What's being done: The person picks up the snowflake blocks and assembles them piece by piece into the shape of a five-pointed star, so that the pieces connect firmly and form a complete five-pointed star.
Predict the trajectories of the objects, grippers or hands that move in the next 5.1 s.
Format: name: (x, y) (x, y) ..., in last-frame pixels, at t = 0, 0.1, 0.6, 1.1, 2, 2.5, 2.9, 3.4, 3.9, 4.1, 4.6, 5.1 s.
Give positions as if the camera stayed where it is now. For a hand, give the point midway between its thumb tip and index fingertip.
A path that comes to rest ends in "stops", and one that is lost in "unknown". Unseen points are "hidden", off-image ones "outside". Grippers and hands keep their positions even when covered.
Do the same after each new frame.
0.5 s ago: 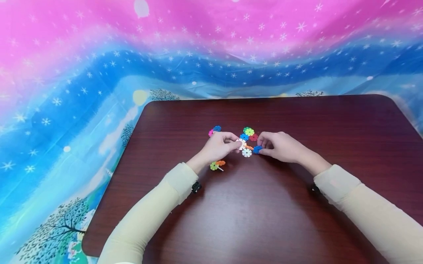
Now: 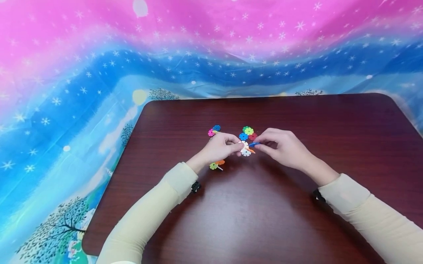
white snowflake block: (244, 147) (244, 147) (244, 149) (243, 149) (200, 149) (198, 150) (203, 149) (206, 149) (211, 147) (213, 147) (219, 145) (222, 146)
orange snowflake block: (251, 151) (251, 151) (251, 153) (251, 154) (206, 153) (204, 153) (209, 152) (214, 152) (218, 150) (221, 150) (226, 148) (229, 148)
blue snowflake block: (254, 144) (253, 144) (251, 147) (249, 148) (206, 146) (203, 147) (208, 145) (212, 144) (216, 143) (220, 143) (225, 141) (228, 142)
lime-yellow snowflake block: (249, 131) (249, 131) (249, 131) (249, 131) (249, 131) (249, 131) (249, 131) (249, 131) (247, 131) (248, 131) (246, 131) (238, 137)
left hand: (246, 147) (247, 148) (247, 151) (246, 151) (203, 151) (200, 151) (205, 149) (210, 150) (214, 149) (217, 148) (222, 147) (224, 147)
right hand: (257, 147) (257, 147) (256, 150) (254, 151) (219, 129) (213, 133) (217, 129) (224, 124) (250, 129) (252, 131) (249, 130) (240, 137)

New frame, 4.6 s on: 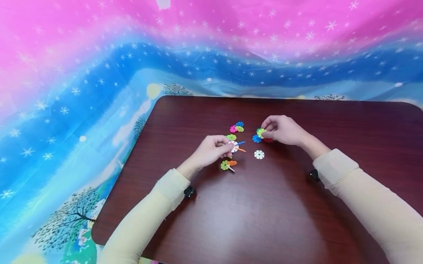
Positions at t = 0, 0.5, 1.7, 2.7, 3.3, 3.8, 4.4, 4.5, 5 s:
white snowflake block: (234, 146) (237, 147) (230, 153) (224, 151) (236, 149) stops
orange snowflake block: (241, 150) (245, 150) (238, 155) (232, 154) (245, 153) stops
blue snowflake block: (241, 143) (245, 144) (236, 149) (231, 148) (244, 146) stops
lime-yellow snowflake block: (262, 133) (255, 139) (243, 147) (237, 145) (252, 143) (256, 143) stops
pink, yellow and blue snowflake cluster: (235, 128) (235, 128) (235, 128) (236, 129) (259, 125) (265, 126) (262, 129) stops
left hand: (237, 148) (240, 149) (233, 154) (228, 153) (240, 150) stops
right hand: (265, 132) (257, 139) (243, 137) (239, 129) (263, 120) (270, 121) (267, 125) stops

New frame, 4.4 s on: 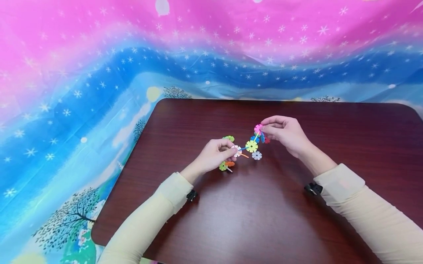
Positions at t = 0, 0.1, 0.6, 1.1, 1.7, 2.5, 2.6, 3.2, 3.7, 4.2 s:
white snowflake block: (237, 151) (237, 151) (236, 150) (230, 149) hidden hidden hidden hidden hidden (231, 158)
orange snowflake block: (245, 155) (244, 156) (244, 154) (237, 152) (233, 154) (230, 152) (230, 152) (232, 151) (236, 153) (240, 156)
blue snowflake block: (244, 149) (244, 149) (243, 147) (237, 146) hidden hidden hidden hidden hidden (235, 152)
lime-yellow snowflake block: (252, 147) (252, 147) (251, 145) (245, 144) (240, 147) (237, 144) (237, 144) (238, 142) (242, 143) (240, 146)
pink, yellow and blue snowflake cluster: (258, 130) (258, 130) (259, 131) (254, 130) (248, 134) (243, 130) (243, 130) (243, 128) (247, 129) (242, 130)
red snowflake block: (266, 140) (266, 140) (266, 140) (266, 140) (266, 140) (265, 139) (265, 139) (262, 141) (254, 144) (252, 143)
left hand: (240, 152) (240, 152) (239, 151) (240, 142) (242, 145) (238, 142) (238, 141) (240, 140) (243, 141) (242, 137)
right hand: (263, 126) (263, 127) (262, 128) (258, 126) (251, 131) (269, 140) (269, 141) (265, 141) (259, 142) (257, 141)

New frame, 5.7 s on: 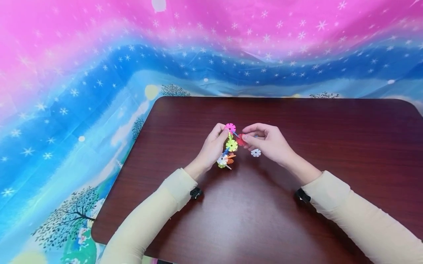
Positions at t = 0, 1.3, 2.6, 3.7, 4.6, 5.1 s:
white snowflake block: (222, 160) (194, 157) (213, 158) (211, 162) (213, 160) (223, 162)
orange snowflake block: (231, 157) (201, 153) (221, 155) (219, 157) (221, 155) (230, 156)
blue snowflake block: (226, 153) (197, 150) hidden (214, 155) (215, 153) (224, 155)
lime-yellow snowflake block: (231, 145) (202, 144) (221, 146) (218, 149) (217, 146) (225, 147)
pink, yellow and blue snowflake cluster: (231, 130) (202, 129) (218, 130) (211, 133) (210, 132) (216, 134)
red snowflake block: (242, 140) (212, 137) (231, 137) (225, 137) (226, 135) (233, 136)
green, yellow and blue snowflake cluster: hidden (224, 139) (246, 132) (239, 131) (238, 127) (244, 127)
blue snowflake block: (253, 137) (253, 137) (253, 137) (253, 137) (252, 137) (246, 144)
left hand: (231, 132) (202, 133) (230, 135) (228, 137) (226, 133) (232, 134)
right hand: (246, 135) (228, 138) (252, 131) (258, 126) (256, 136) (250, 144)

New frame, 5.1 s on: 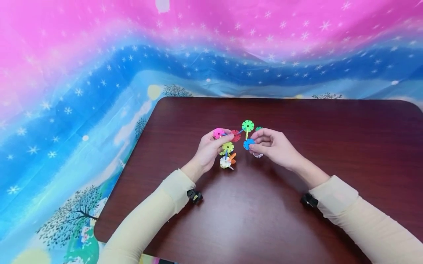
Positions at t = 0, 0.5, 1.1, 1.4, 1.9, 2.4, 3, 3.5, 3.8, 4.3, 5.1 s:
white snowflake block: (225, 162) (240, 169) (243, 173) (245, 172) (243, 174) (232, 175) (210, 177) (212, 174) (222, 175) (240, 170) (248, 168)
orange snowflake block: (233, 156) (244, 161) (245, 164) (246, 164) (245, 166) (234, 165) (212, 168) (213, 164) (222, 166) (239, 160) (246, 158)
blue snowflake block: (227, 155) (238, 162) (239, 167) (241, 166) (239, 168) (228, 169) (206, 170) (208, 167) (217, 168) (234, 164) (241, 163)
lime-yellow snowflake block: (228, 147) (236, 155) (235, 159) (237, 159) (235, 161) (224, 161) (202, 163) (203, 160) (212, 161) (227, 158) (235, 157)
pink, yellow and blue snowflake cluster: (219, 134) (226, 149) hidden hidden hidden (212, 158) (190, 161) (189, 159) (199, 161) (214, 160) (220, 160)
red snowflake block: (235, 136) (237, 142) (235, 147) (236, 147) (234, 148) (222, 147) (200, 151) (200, 149) hidden hidden (230, 149)
green, yellow and blue snowflake cluster: (247, 127) (242, 126) (237, 129) (237, 130) (238, 132) (225, 131) (201, 136) (201, 133) (212, 135) (222, 131) (224, 131)
blue snowflake block: (249, 144) (249, 141) (247, 143) (247, 145) (246, 146) (234, 144) (210, 147) (211, 144) (221, 146) (234, 140) (238, 138)
yellow and navy snowflake cluster: hidden hidden hidden hidden hidden hidden (225, 153) (227, 141) (238, 136) (254, 130) (255, 134)
left hand: (235, 135) (237, 134) (237, 131) (236, 133) (239, 136) (224, 133) (200, 138) (206, 136) (219, 142) (234, 138) (238, 137)
right hand: (253, 144) (253, 140) (250, 142) (250, 143) (248, 145) (243, 139) (229, 152) (229, 141) (240, 135) (257, 126) (258, 129)

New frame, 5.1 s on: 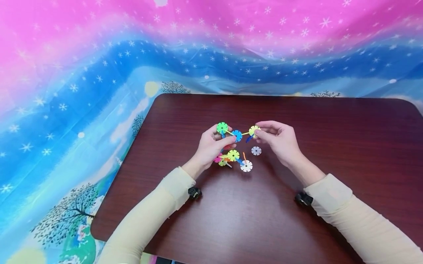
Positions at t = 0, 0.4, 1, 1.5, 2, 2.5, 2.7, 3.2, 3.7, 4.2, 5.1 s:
white snowflake block: (247, 166) (246, 166) (245, 169) (246, 159) (253, 154) (260, 148) (263, 148) (267, 151) (267, 152) (268, 153) (226, 120)
orange snowflake block: (245, 156) (244, 157) (243, 160) (242, 151) (247, 147) (253, 144) (255, 145) (262, 147) (261, 149) (260, 151) (219, 122)
blue snowflake block: (240, 161) (240, 162) (239, 164) (238, 156) (245, 153) (253, 150) (256, 150) (259, 153) (259, 150) (260, 156) (223, 125)
lime-yellow snowflake block: (233, 155) (233, 156) (231, 158) (231, 153) (237, 152) (245, 150) (248, 150) (251, 153) (251, 153) (252, 158) (219, 131)
pink, yellow and blue snowflake cluster: (219, 158) (218, 159) (217, 160) (216, 158) (226, 162) (235, 162) (238, 162) (240, 166) (247, 167) (246, 170) (221, 144)
red snowflake block: (228, 147) (228, 147) (226, 149) (220, 143) (226, 147) (233, 147) (236, 148) (239, 151) (239, 156) (239, 159) (208, 138)
green, yellow and blue snowflake cluster: (222, 129) (222, 129) (221, 131) (213, 130) (213, 134) (218, 136) (221, 137) (223, 140) hidden hidden (197, 143)
blue snowflake block: (237, 136) (236, 136) (235, 138) (228, 134) (229, 135) (234, 135) (238, 135) (240, 138) (236, 146) (236, 148) (201, 129)
yellow and navy snowflake cluster: (254, 132) (253, 133) (249, 135) (241, 127) (239, 125) (242, 122) (245, 121) (247, 124) (236, 130) (237, 133) (195, 118)
white snowflake block: (256, 150) (256, 150) (256, 150) (256, 150) (256, 149) (254, 137) (253, 138) (252, 141) (249, 140) (249, 143) (208, 120)
left hand: (236, 135) (236, 135) (236, 137) (225, 132) (225, 135) (230, 138) (233, 139) (236, 140) (238, 132) (240, 136) (197, 119)
right hand: (257, 127) (257, 129) (253, 131) (259, 149) (260, 149) (258, 135) (256, 136) (255, 139) (252, 139) (252, 141) (233, 147)

